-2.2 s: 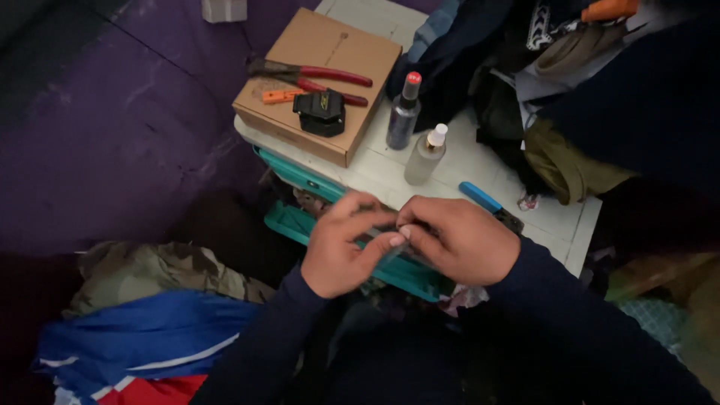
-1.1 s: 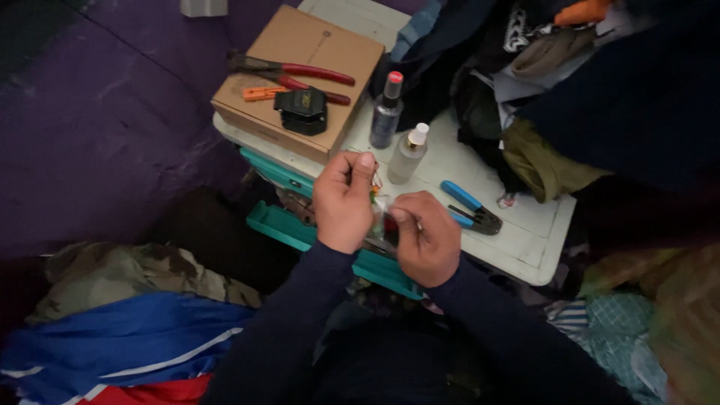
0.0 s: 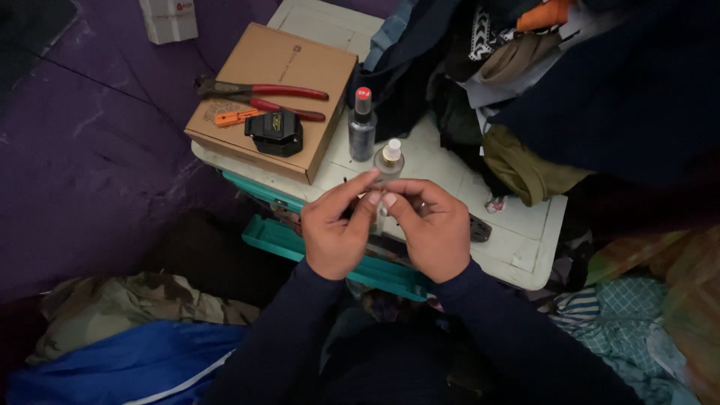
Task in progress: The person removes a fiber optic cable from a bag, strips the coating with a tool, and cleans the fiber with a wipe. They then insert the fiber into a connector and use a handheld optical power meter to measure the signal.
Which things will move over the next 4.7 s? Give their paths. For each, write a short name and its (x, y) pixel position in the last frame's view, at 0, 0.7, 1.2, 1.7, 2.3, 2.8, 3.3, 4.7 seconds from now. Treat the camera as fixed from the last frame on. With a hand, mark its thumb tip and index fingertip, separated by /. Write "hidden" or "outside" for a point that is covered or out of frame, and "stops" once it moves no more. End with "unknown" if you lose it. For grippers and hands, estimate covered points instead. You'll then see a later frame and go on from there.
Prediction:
small clear plastic bag: (380, 210) (380, 203) (380, 203) (376, 212) (250, 61) (273, 75) stops
small orange connector boot: hidden hidden (381, 197) (378, 207) (376, 229) (381, 231) (293, 233) (213, 280)
thin black fiber optic cable: (345, 181) (345, 194) (345, 202) (338, 211) hidden hidden (189, 227) (277, 268)
left hand: (376, 194)/(375, 170) (374, 193)/(371, 153) (373, 198)/(317, 143) (370, 209)/(340, 164) (242, 42)/outside (268, 46)/(241, 29) (128, 214)/(200, 159) (194, 293)/(210, 279)
right hand: (388, 198)/(387, 186) (394, 201)/(384, 188) (393, 201)/(387, 186) (386, 210)/(387, 204) (385, 231)/(380, 224) (388, 233)/(383, 231) (306, 239)/(301, 229) (281, 280)/(271, 273)

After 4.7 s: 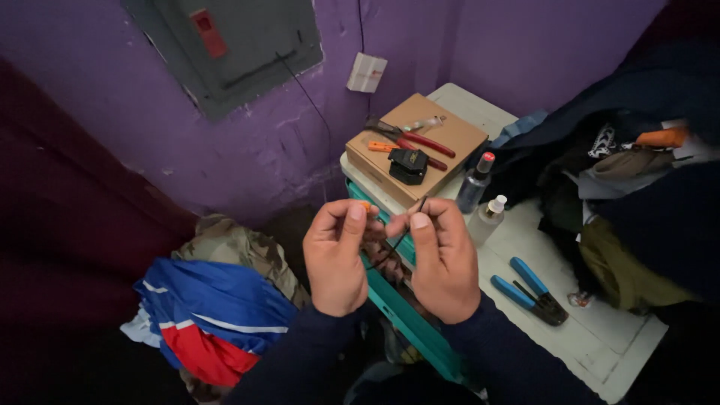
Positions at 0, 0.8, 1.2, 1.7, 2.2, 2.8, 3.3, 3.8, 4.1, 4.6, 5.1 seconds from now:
small orange connector boot: (367, 208) (381, 222) (382, 219) (384, 215) (386, 216) (385, 219) (388, 218) (395, 212) (397, 214) (400, 223) (399, 226)
thin black fiber optic cable: (414, 214) (397, 220) (392, 226) (391, 223) (393, 222) (392, 225) (395, 226) (401, 230) (403, 233) stops
left hand: (355, 209)/(363, 209) (372, 224)/(379, 222) (383, 231)/(388, 216) (373, 219)/(389, 209) (377, 222)/(390, 211) (380, 224)/(389, 213) (384, 220)/(391, 215) (395, 221)/(393, 205) (400, 221)/(394, 210) (397, 232)/(397, 219) (398, 232)/(393, 223)
right hand: (415, 220)/(407, 217) (403, 226)/(396, 223) (399, 228)/(398, 223) (398, 232)/(388, 231) (398, 228)/(392, 227) (394, 230)/(395, 225) (397, 231)/(399, 225) (405, 229)/(394, 231) (407, 229)/(395, 230) (413, 238)/(406, 218) (414, 241)/(404, 225)

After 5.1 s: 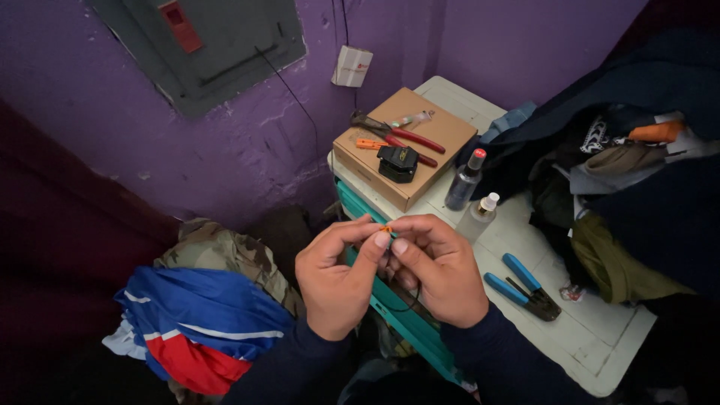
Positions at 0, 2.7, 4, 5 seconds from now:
small orange connector boot: (385, 230) hidden (412, 204) (410, 229)
thin black fiber optic cable: (391, 242) (350, 162) (420, 225) (413, 248)
orange fiber holder: (370, 144) (370, 144) (400, 202) (376, 251)
left hand: (383, 237)/(378, 228) (406, 367)/(421, 363) (370, 214)/(383, 202) (361, 251)/(359, 234)
right hand: (401, 244)/(391, 228) (582, 339)/(561, 331) (418, 241)/(415, 230) (410, 269)/(409, 261)

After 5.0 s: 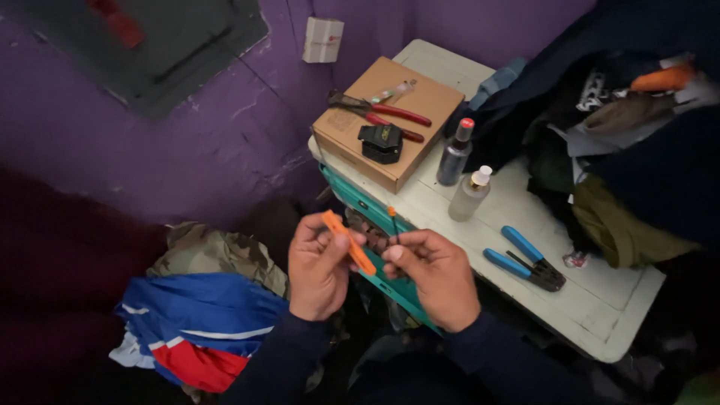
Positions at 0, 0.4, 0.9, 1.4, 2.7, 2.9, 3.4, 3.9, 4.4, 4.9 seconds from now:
small orange connector boot: (391, 210) (368, 213) (379, 206) (341, 217) hidden hidden hidden hidden hidden hidden
thin black fiber optic cable: (396, 231) (378, 230) (385, 225) (368, 238) (326, 263) (320, 242) (294, 259) (266, 277) (243, 229) (220, 182)
orange fiber holder: (349, 242) (359, 254) (345, 248) (356, 231) (295, 212) (286, 210) (267, 254) (208, 239) (254, 201) (220, 154)
black fiber cleaver: (380, 143) (380, 143) (380, 143) (380, 143) (375, 141) (364, 165) (306, 261) (351, 216) (299, 182) (251, 138)
left hand: (340, 239)/(337, 221) (368, 253)/(363, 227) (321, 252)/(341, 219) (354, 234)/(352, 211) (299, 217)/(311, 210) (292, 211)/(305, 206) (267, 248)/(279, 239) (219, 243)/(226, 226) (255, 203)/(258, 196) (228, 159)/(207, 130)
right hand: (395, 252)/(393, 244) (386, 247)/(387, 239) (384, 243)/(387, 236) (377, 251)/(383, 248) (361, 157)/(384, 132) (348, 179)/(355, 142) (310, 254)/(305, 227) (339, 217)/(344, 204) (289, 207)/(296, 153) (244, 166)/(249, 111)

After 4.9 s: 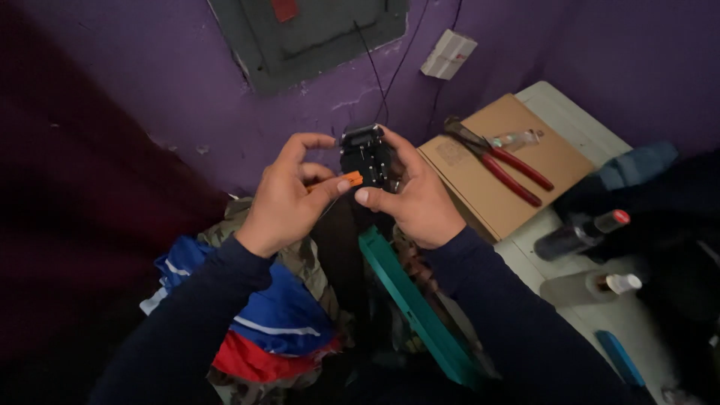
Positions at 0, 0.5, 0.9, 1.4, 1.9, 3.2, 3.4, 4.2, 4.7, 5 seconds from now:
thin black fiber optic cable: (327, 206) (327, 178) (298, 164) (318, 172) (324, 166) (327, 166) (327, 166) (286, 175) (264, 188) (261, 191)
orange fiber holder: (344, 182) (336, 168) (329, 168) (353, 159) (356, 156) (350, 158) (350, 157) (311, 167) (297, 179) (295, 181)
black fiber cleaver: (367, 161) (354, 147) (364, 145) (398, 133) (399, 139) (404, 153) (403, 152) (355, 157) (332, 163) (330, 165)
left hand: (345, 184)/(330, 144) (341, 168)/(333, 126) (334, 157)/(310, 116) (369, 165)/(363, 147) (372, 161)/(368, 150) (372, 162)/(370, 155) (374, 161)/(372, 156) (330, 165)/(326, 163) (313, 179)/(311, 174) (311, 181)/(308, 175)
right hand: (359, 197)/(376, 133) (352, 175)/(360, 121) (357, 165)/(369, 121) (387, 157)/(405, 113) (425, 132)/(407, 110) (417, 154)/(404, 122) (414, 164)/(404, 122) (378, 182)/(352, 143) (393, 124)/(346, 127) (378, 141)/(353, 133)

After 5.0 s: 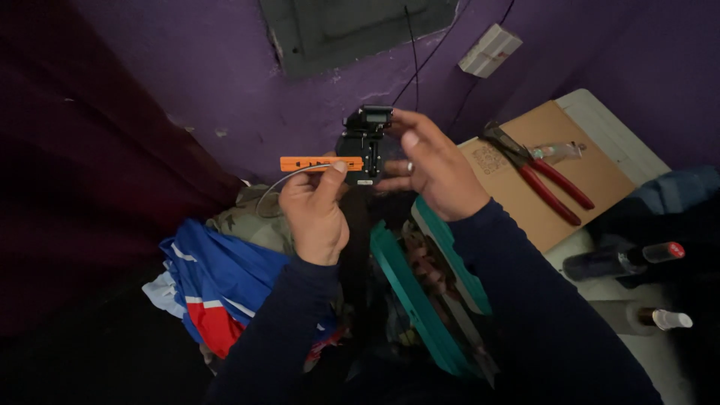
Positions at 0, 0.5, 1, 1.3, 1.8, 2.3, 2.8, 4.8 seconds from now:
thin black fiber optic cable: (290, 174) (264, 187) (282, 182) (318, 177) (457, 181) (457, 181) (457, 181) hidden
orange fiber holder: (321, 164) (296, 173) (311, 171) (351, 173) (371, 190) (404, 222) (425, 245) outside
black fiber cleaver: (363, 151) (332, 156) (350, 158) (403, 177) (509, 169) (513, 181) (552, 196) hidden
left hand: (338, 165)/(335, 158) (314, 173)/(308, 165) (327, 174)/(323, 167) (365, 179)/(364, 174) (384, 197)/(386, 182) (406, 223)/(414, 220) (413, 244)/(429, 232) unknown
right hand: (418, 129)/(387, 117) (392, 134)/(391, 134) (419, 123)/(383, 134) (442, 135)/(397, 149) (489, 179)/(503, 141) (513, 174)/(539, 158) (433, 267)/(425, 237) outside

